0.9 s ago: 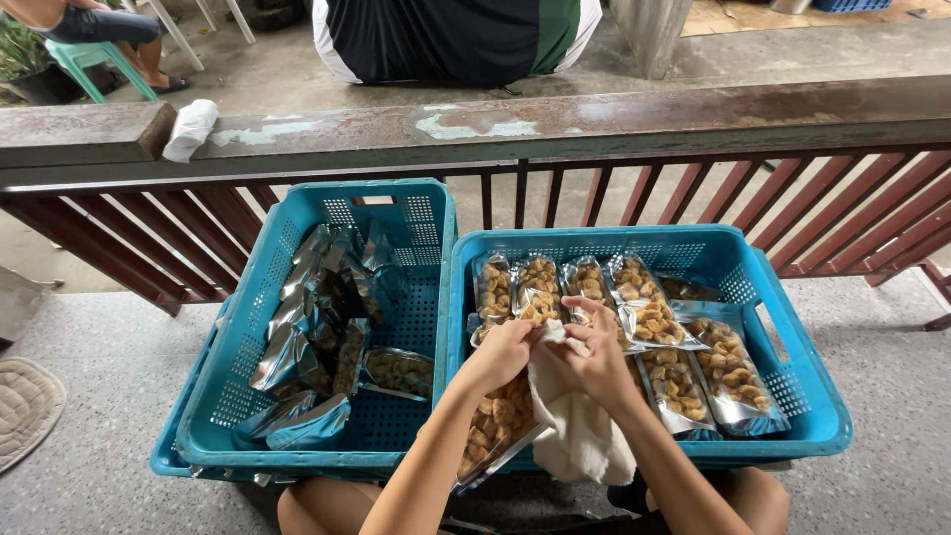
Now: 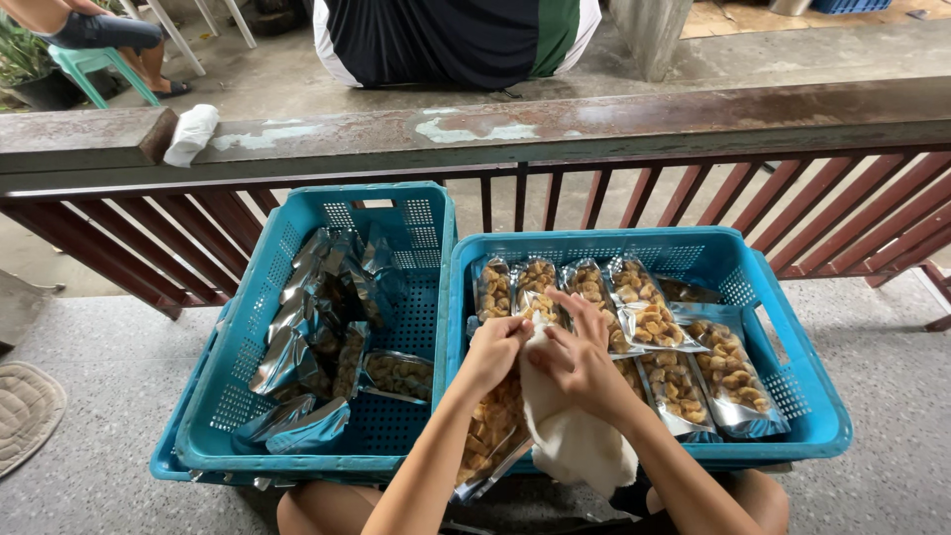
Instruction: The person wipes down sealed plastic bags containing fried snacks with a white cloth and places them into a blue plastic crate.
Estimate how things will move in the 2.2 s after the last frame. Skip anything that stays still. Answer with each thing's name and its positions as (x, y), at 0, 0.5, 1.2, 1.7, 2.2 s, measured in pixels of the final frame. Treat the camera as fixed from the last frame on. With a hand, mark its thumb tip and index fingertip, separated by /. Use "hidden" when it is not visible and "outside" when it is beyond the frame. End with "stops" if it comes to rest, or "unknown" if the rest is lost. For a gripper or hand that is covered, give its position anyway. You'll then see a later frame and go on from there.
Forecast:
white wiping cloth: (574, 424) (582, 427) (575, 422) (593, 431) (591, 427)
left hand: (529, 324)/(531, 335) (523, 319)/(525, 331) (509, 342)/(519, 334) (521, 324)/(526, 329) (518, 321)/(529, 319)
right hand: (545, 360)/(543, 343) (573, 379)/(580, 379) (532, 343)/(530, 329) (568, 377)/(568, 363) (557, 359)/(553, 340)

